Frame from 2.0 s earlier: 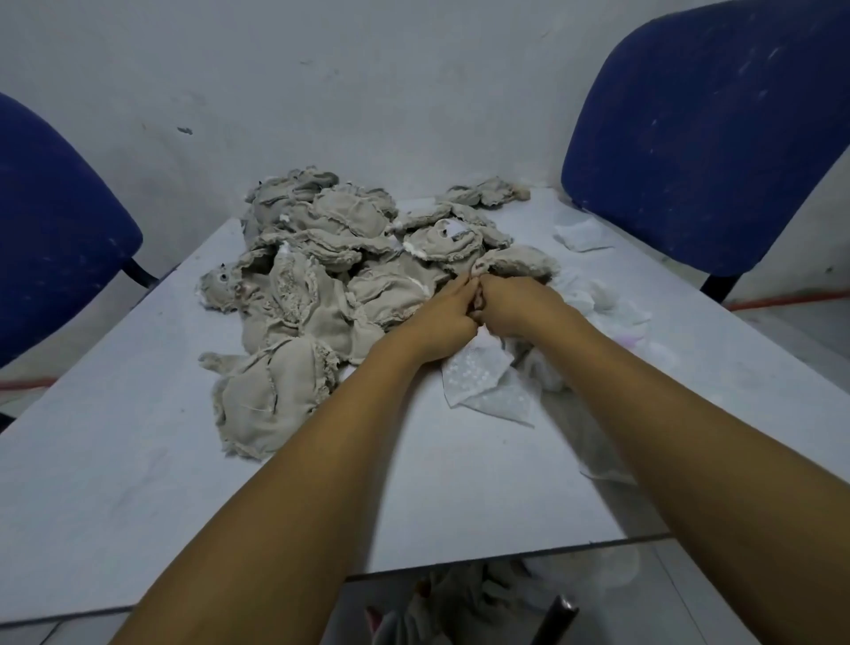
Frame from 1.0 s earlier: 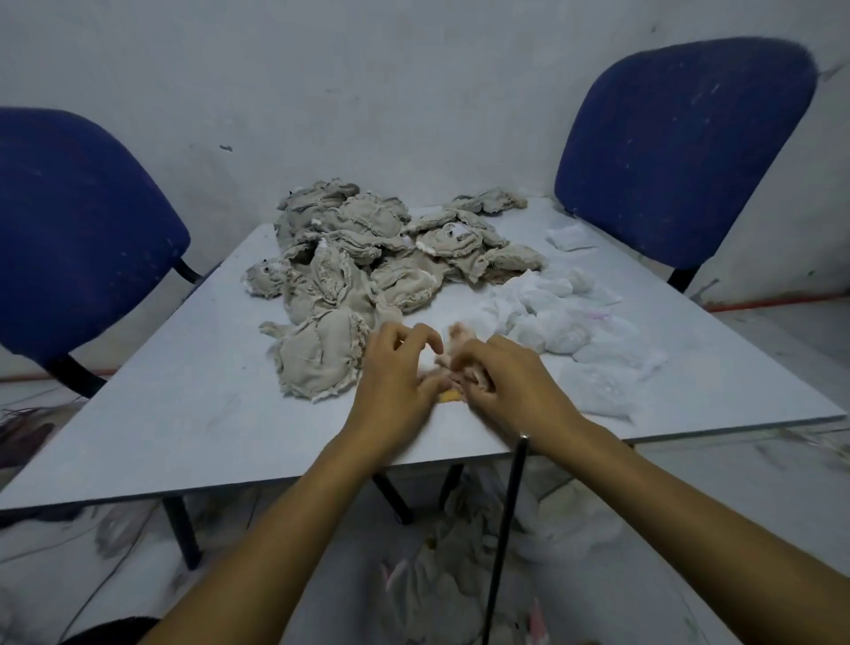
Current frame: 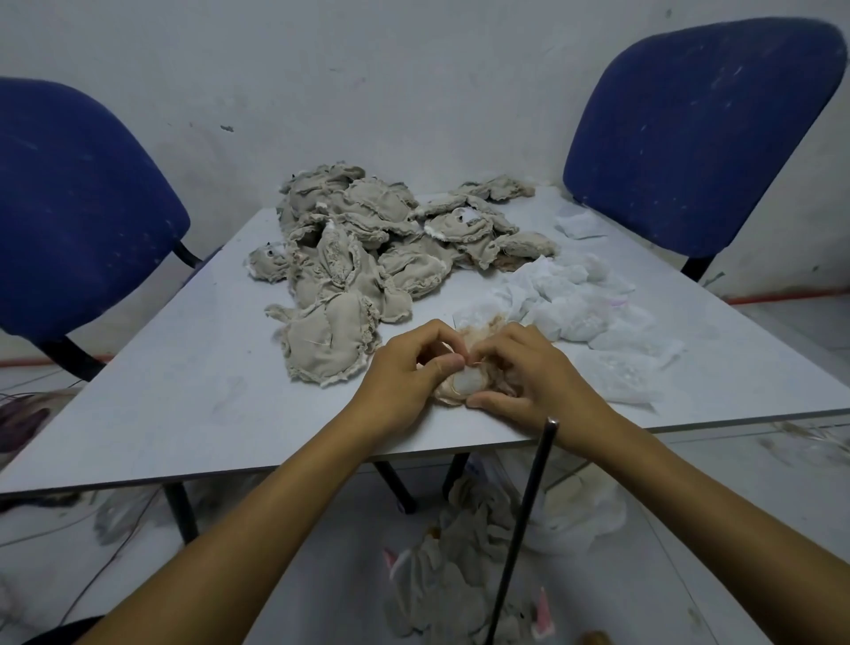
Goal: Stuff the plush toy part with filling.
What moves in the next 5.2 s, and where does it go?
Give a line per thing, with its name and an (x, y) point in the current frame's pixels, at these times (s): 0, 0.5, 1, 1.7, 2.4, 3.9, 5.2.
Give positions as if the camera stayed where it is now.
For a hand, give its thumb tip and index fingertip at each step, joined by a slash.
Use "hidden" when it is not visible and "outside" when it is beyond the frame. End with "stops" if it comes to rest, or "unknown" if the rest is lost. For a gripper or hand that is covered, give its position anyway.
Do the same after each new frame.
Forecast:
small tan plush foot piece: (465, 380) (477, 350) (498, 342) (503, 346) hidden (388, 519) (388, 519)
small tan plush foot piece: hidden hidden hidden hidden (481, 358) (498, 346) (491, 309)
left hand: (462, 359)/(467, 357) (476, 364)/(459, 358) (507, 367)/(495, 359) (505, 344)/(490, 343) (473, 375)/(479, 350) (483, 340)/(484, 331) (480, 319)/(467, 322)
right hand: (465, 401)/(467, 360) (477, 367)/(500, 372) (507, 337)/(526, 350) (504, 358)/(537, 371) (511, 363)/(494, 352) (487, 368)/(499, 329) (489, 315)/(501, 327)

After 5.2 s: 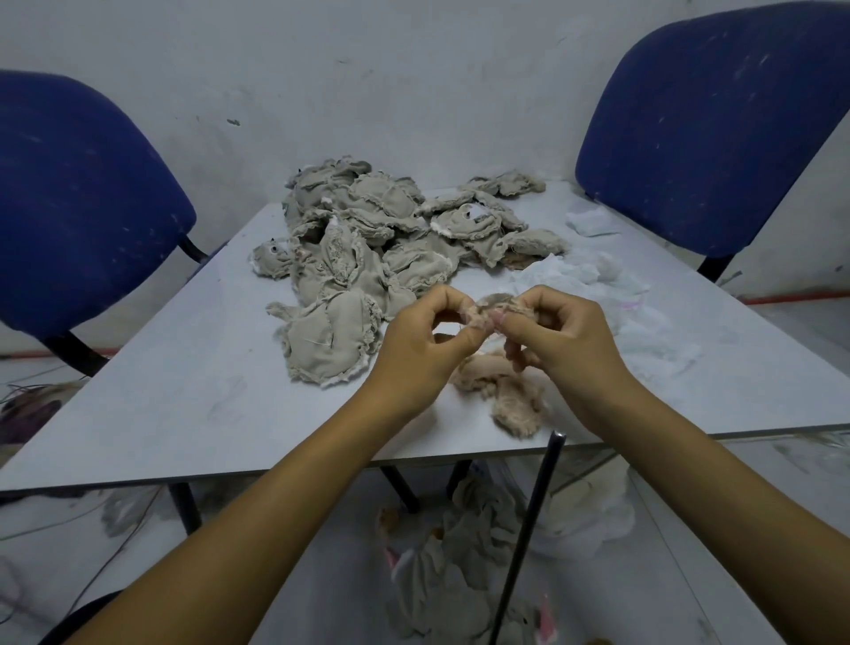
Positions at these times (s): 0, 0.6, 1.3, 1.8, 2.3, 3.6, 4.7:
small tan plush foot piece: (497, 311) (495, 337) hidden hidden hidden hidden hidden
small tan plush foot piece: (479, 372) (479, 372) (479, 367) (471, 361) (490, 327) (527, 407) hidden
small tan plush foot piece: (517, 410) (517, 410) (517, 410) (517, 410) (517, 410) hidden (497, 393)
left hand: (485, 321)/(472, 324) (487, 330)/(483, 308) (465, 354)/(471, 347) (460, 343)/(479, 339) (475, 327)/(491, 326) (478, 360)/(502, 373) (480, 384)/(486, 372)
right hand: (495, 317)/(507, 330) (501, 342)/(526, 341) (494, 371)/(493, 353) (500, 372)/(483, 355) (497, 331)/(499, 355) (521, 379)/(514, 344) (507, 395)/(494, 361)

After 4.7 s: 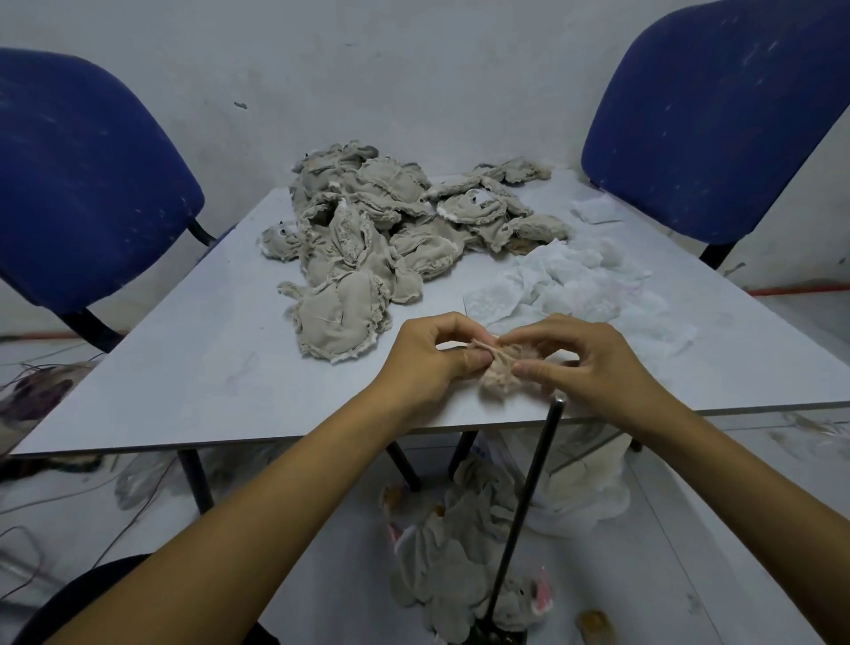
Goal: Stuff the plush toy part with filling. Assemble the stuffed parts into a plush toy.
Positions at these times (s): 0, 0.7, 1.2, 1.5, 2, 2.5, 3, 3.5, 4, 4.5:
grey plush toy shell with pink ear: (340, 315) (340, 315) (340, 315) (340, 315) (340, 315) (378, 279) (501, 320) (490, 315) (475, 340) (474, 359)
small tan plush foot piece: (501, 368) (516, 349) (493, 349) (515, 349) (467, 386) (442, 509) (414, 642) stops
left hand: (484, 361)/(490, 348) (509, 359)/(502, 351) (487, 373)/(481, 362) (508, 362)/(496, 366) (475, 305)/(506, 330) (361, 291)/(358, 248) (461, 276)/(481, 274) (465, 303)/(473, 308) (465, 314)/(468, 271) (477, 312)/(488, 327)
right hand: (510, 370)/(498, 338) (517, 318)/(524, 353) (502, 360)/(510, 369) (501, 357)/(532, 366) (548, 364)/(517, 333) (493, 376)/(485, 375) (476, 369)/(488, 287) (512, 317)/(527, 267) (489, 362)/(493, 330) (474, 372)/(470, 360)

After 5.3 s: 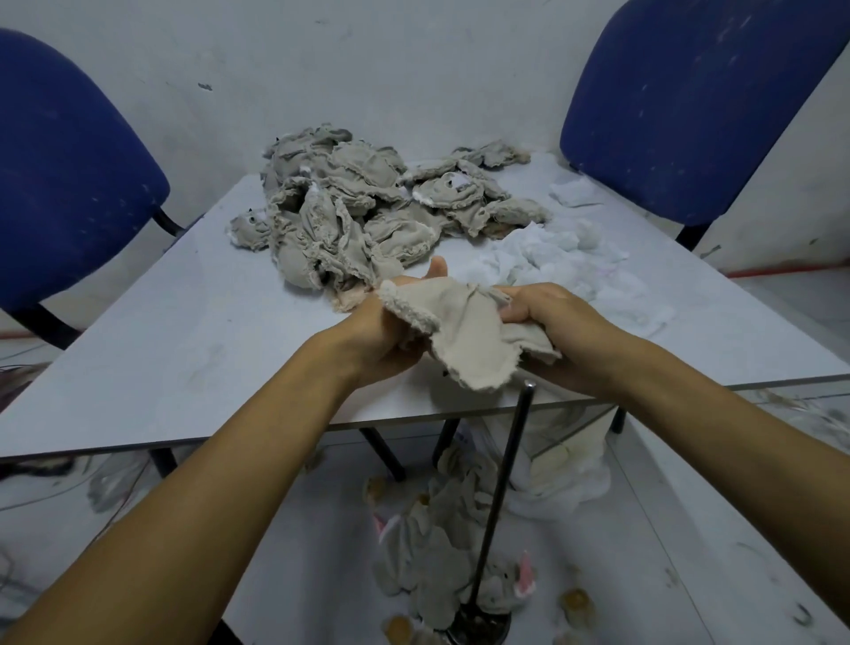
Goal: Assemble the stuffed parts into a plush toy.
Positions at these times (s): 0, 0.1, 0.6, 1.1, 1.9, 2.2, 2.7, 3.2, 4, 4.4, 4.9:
grey plush toy shell with pink ear: (465, 330) (475, 341) (474, 340) (530, 334) (517, 449) (559, 312) (528, 306) (517, 434) (524, 272) (497, 293) (483, 294)
left hand: (449, 279)/(442, 299) (459, 302)/(453, 323) (461, 304)/(470, 322) (497, 338)/(474, 322) (490, 485)/(485, 465) (524, 339)/(517, 324) (497, 324)/(476, 328) (487, 477)/(478, 479) (517, 303)/(501, 306) (496, 293)/(479, 293) (521, 317)/(494, 320)
right hand: (501, 326)/(482, 323) (500, 337)/(474, 319) (464, 338)/(479, 346) (539, 329)/(537, 318) (518, 480)/(534, 462) (545, 326)/(585, 359) (529, 334)/(546, 343) (513, 491)/(500, 471) (535, 289)/(561, 307) (492, 279)/(490, 293) (502, 306)/(518, 327)

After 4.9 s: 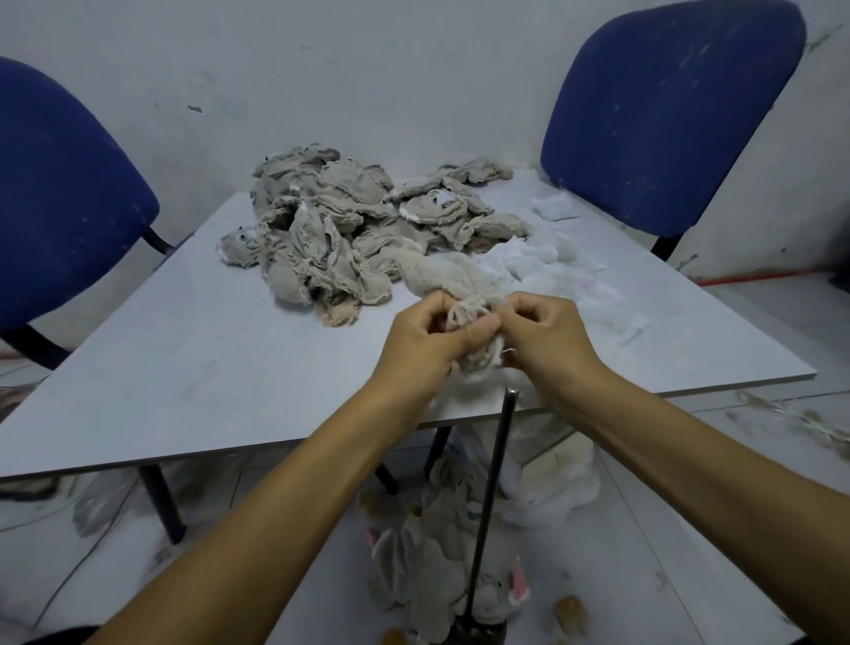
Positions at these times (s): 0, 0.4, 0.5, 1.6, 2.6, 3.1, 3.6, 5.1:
grey plush toy shell with pink ear: (465, 306) (447, 309) (447, 335) (506, 278) (466, 337) (463, 316) (467, 355) (504, 392)
left hand: (501, 327)/(476, 330) (441, 323)/(434, 327) (432, 327)/(425, 331) (465, 356)/(465, 316) (483, 341)/(466, 344) (415, 361)/(407, 353) (444, 340)/(463, 302) (486, 356)/(483, 343)
right hand: (485, 317)/(500, 336) (456, 335)/(456, 340) (446, 364)/(448, 364) (485, 348)/(478, 345) (474, 323)/(478, 297) (522, 283)/(506, 274) (501, 313)/(491, 268) (497, 367)/(513, 367)

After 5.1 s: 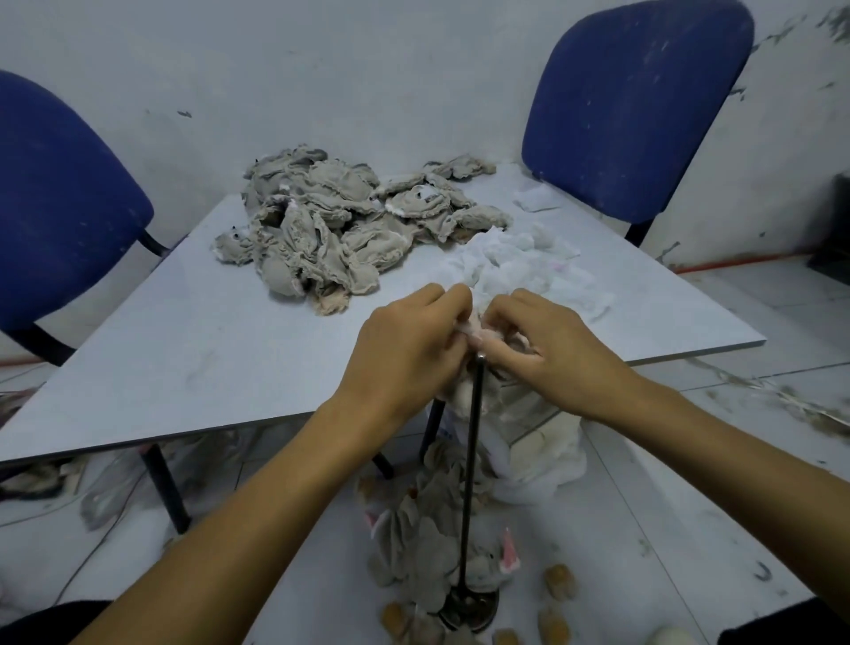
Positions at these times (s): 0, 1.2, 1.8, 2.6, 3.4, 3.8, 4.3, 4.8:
grey plush toy shell with pink ear: (478, 362) (472, 366) (487, 368) (486, 401) (478, 383) (468, 406) (457, 388) (462, 418)
left hand: (461, 330)/(458, 319) (488, 363)/(459, 324) (474, 393)/(476, 354) (484, 430)/(432, 416) (450, 418)/(455, 397) (482, 378)/(478, 355) (446, 415)/(443, 364) (456, 444)/(455, 422)
right hand: (472, 340)/(486, 340) (500, 383)/(503, 356) (484, 388)/(499, 351) (494, 410)/(508, 424) (487, 354)/(474, 345) (479, 407)/(490, 402) (474, 361)/(475, 328) (450, 429)/(460, 373)

